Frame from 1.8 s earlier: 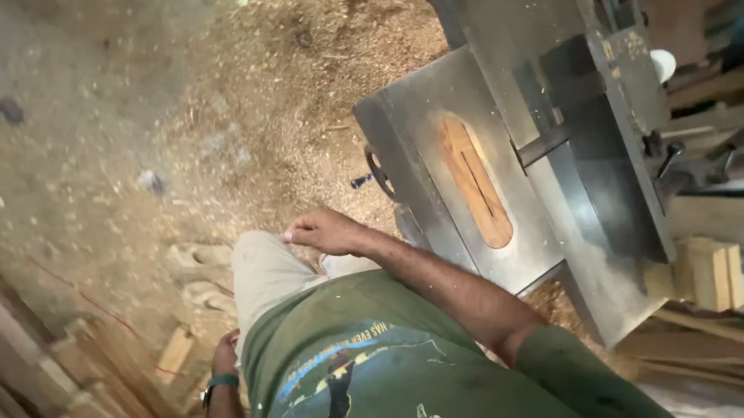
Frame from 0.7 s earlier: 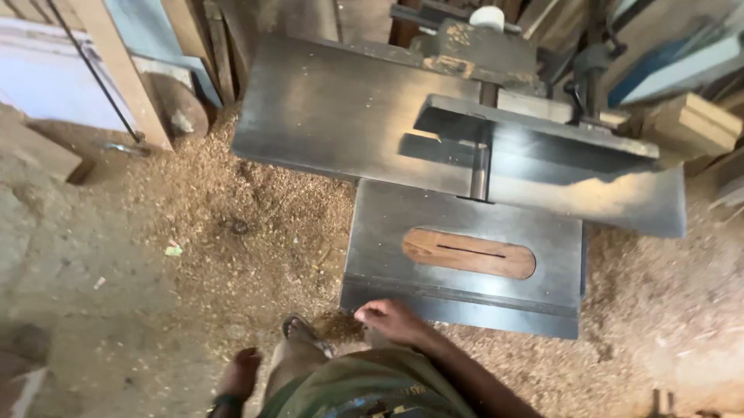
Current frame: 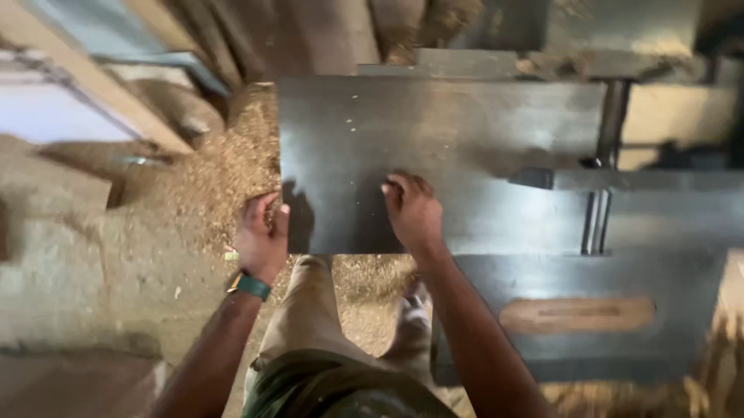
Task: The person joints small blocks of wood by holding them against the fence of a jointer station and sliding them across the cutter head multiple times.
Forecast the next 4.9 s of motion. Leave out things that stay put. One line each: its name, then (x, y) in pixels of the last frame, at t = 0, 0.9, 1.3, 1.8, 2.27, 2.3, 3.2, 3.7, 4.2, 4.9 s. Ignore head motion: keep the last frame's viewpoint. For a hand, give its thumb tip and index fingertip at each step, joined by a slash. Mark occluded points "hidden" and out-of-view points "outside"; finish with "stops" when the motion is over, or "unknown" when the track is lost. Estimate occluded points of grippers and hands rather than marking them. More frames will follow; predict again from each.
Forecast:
dark jointer adjustment handle: hidden (378, 71) (364, 94) (365, 77) (362, 75) (365, 73) (391, 58) (400, 20) hidden hidden
left hand: (284, 212)/(274, 198) (366, 80)/(380, 68) (375, 111)/(384, 118) (379, 101)/(375, 104) (375, 101)/(379, 105) (376, 100)/(377, 105) (385, 93)/(387, 96) (402, 14)/(410, 27) (404, 17)/(408, 28) (364, 10)/(360, 2)
right hand: (385, 191)/(391, 183) (396, 67)/(401, 72) (407, 69)/(413, 67) (406, 77)/(415, 76) (402, 76)/(413, 78) (403, 75)/(414, 78) (406, 67)/(417, 71) (407, 65)/(416, 68) (405, 68)/(419, 71) (394, 91)/(402, 111)

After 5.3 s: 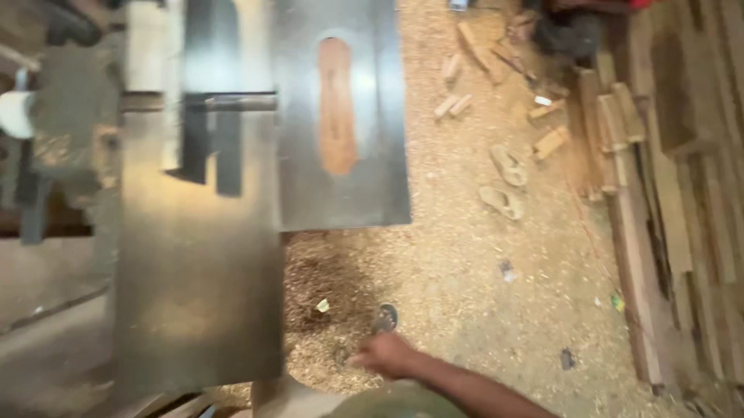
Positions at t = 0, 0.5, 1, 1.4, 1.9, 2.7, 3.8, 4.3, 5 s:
small wooden block: hidden hidden hidden hidden outside outside outside outside (213, 44)
left hand: (238, 366)/(232, 368) (350, 334)/(345, 333) (407, 259)/(401, 261) (435, 164)/(430, 164) outside outside outside outside (218, 15)/(210, 22)
right hand: (352, 361)/(360, 355) (485, 206)/(487, 216) unknown

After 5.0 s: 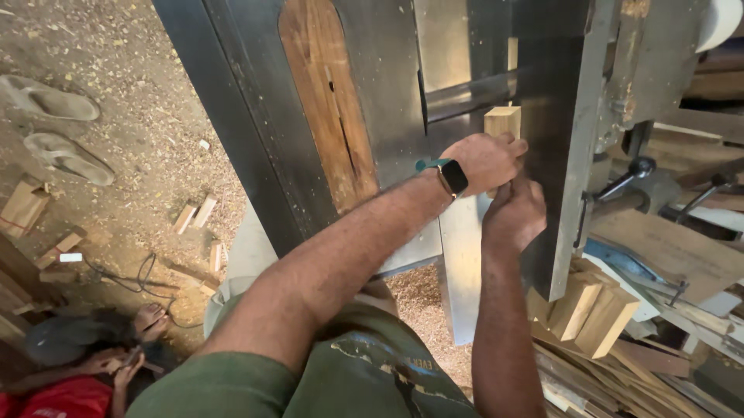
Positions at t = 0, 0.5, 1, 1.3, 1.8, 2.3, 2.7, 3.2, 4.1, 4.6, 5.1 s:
small wooden block: (502, 139) (502, 110) (503, 87) (500, 69) (495, 48) outside outside (496, 269) (502, 266) (516, 205) (516, 195)
left hand: (494, 182)/(502, 171) (495, 158)/(506, 144) (492, 142)/(508, 123) (503, 100)/(504, 95) (515, 43)/(515, 35) outside (362, 107)/(375, 74) (507, 290)/(508, 237) (511, 268)/(488, 230) (505, 237)/(524, 221) (508, 236)/(515, 224)
right hand: (505, 178)/(507, 176) (505, 146)/(506, 147) (507, 127)/(505, 127) (506, 112)/(509, 103) (512, 65)/(508, 51) outside outside (501, 270)/(478, 257) (483, 297)/(520, 289) (508, 240)/(523, 232) (519, 244)/(525, 235)

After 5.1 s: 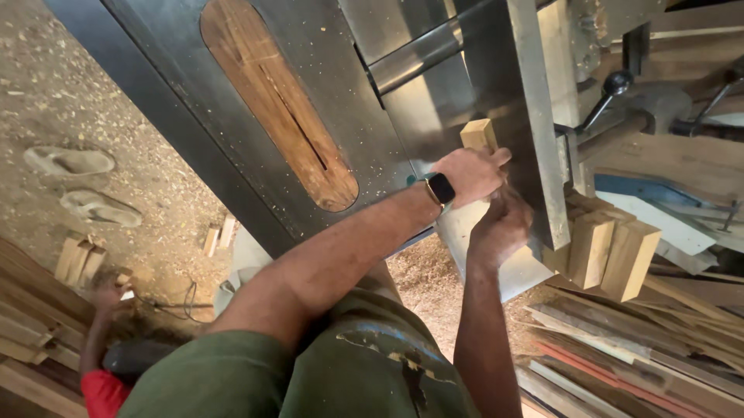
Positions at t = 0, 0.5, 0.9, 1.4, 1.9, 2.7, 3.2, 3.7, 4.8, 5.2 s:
small wooden block: (482, 149) (476, 138) (468, 115) (455, 79) (445, 48) outside outside outside (471, 248) (487, 236)
left hand: (486, 193)/(492, 180) (480, 175)/(489, 165) (474, 149)/(483, 140) (465, 115)/(472, 109) (457, 85)/(464, 80) (443, 16)/(449, 13) outside (223, 20)/outside (493, 278)/(475, 236) (495, 248)/(473, 215)
right hand: (499, 199)/(503, 188) (491, 179)/(491, 168) (482, 158)/(483, 148) (470, 123)/(473, 113) (459, 93)/(460, 86) (444, 33)/(444, 24) outside outside (460, 286)/(492, 259) (475, 272)/(488, 241)

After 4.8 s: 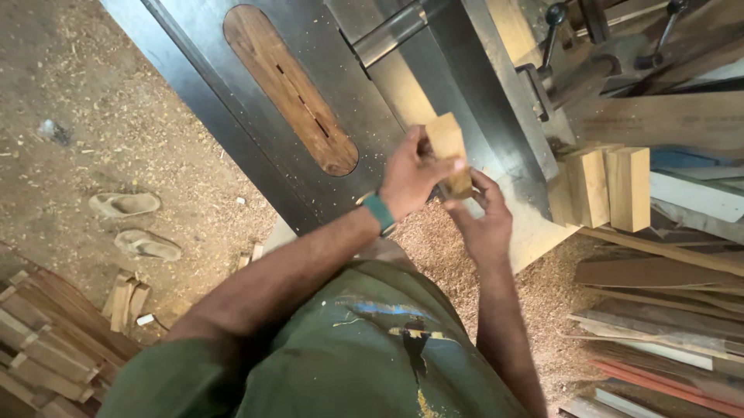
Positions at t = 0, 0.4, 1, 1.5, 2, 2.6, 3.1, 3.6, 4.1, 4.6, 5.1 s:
small wooden block: (449, 153) (468, 154) (459, 139) (469, 121) (469, 117) (465, 109) (461, 102) (455, 94) (444, 76) (434, 61) (420, 36)
left hand: (465, 161)/(447, 136) (473, 156)/(454, 142) (470, 133)/(459, 132) (468, 123)/(453, 121) (460, 121)/(452, 118) (457, 116)/(447, 103) (463, 124)/(466, 111) (465, 117)/(467, 112) (451, 102)/(456, 92) (443, 93)/(451, 77) (434, 56)/(439, 46)
right hand: (449, 199)/(475, 172) (463, 188)/(471, 163) (459, 166)/(483, 151) (478, 150)/(485, 149) (477, 150)/(481, 146) (476, 135)/(473, 142) (472, 137)/(482, 139) (469, 110)/(469, 109) (461, 98)/(462, 96) (453, 81)/(453, 83) (440, 58)/(441, 58)

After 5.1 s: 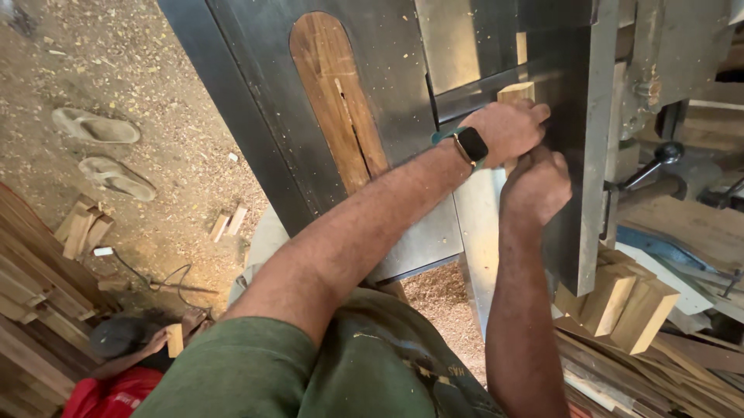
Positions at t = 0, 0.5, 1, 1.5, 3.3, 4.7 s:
small wooden block: (515, 116) (514, 103) (516, 102) (512, 83) hidden (530, 243)
left hand: (521, 144)/(531, 135) (516, 127)/(524, 122) (518, 137)/(525, 131) (520, 114)/(525, 108) outside (538, 273)/(543, 267)
right hand: (529, 152)/(529, 152) (524, 140)/(528, 136) (530, 139)/(530, 144) (525, 128)/(529, 124) unknown

